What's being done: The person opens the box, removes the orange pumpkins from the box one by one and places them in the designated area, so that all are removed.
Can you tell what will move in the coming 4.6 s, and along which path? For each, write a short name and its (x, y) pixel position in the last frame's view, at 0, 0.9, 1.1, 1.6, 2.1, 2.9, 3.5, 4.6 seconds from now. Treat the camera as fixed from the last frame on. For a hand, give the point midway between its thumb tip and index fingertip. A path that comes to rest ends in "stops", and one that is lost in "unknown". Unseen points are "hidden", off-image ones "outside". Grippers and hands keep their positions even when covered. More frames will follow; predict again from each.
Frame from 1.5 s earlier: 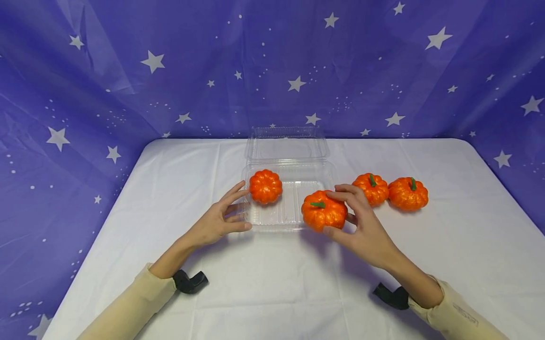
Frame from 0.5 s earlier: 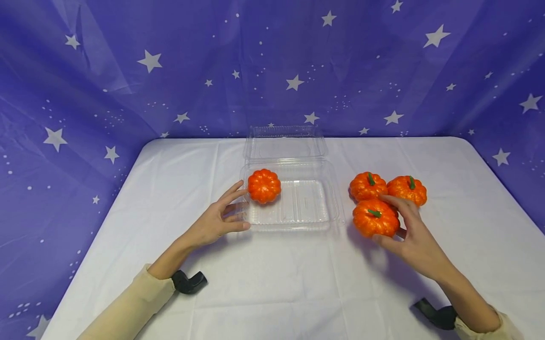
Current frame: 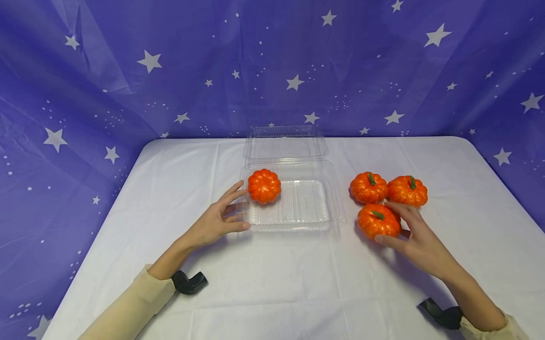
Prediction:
right hand: (379, 221) (382, 223) (382, 222) (370, 210) (314, 197) (263, 180) (268, 182) (270, 179)

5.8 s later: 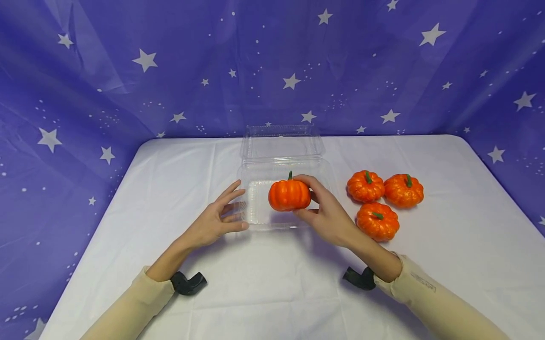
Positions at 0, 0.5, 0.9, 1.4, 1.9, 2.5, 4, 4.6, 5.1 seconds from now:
orange toy pumpkin: (290, 195) (303, 203) (310, 213) (322, 216) (353, 218) (407, 219) (421, 225) (418, 225) (417, 223)
right hand: (291, 197) (301, 207) (312, 210) (324, 214) (356, 219) (409, 218) (420, 225) stops

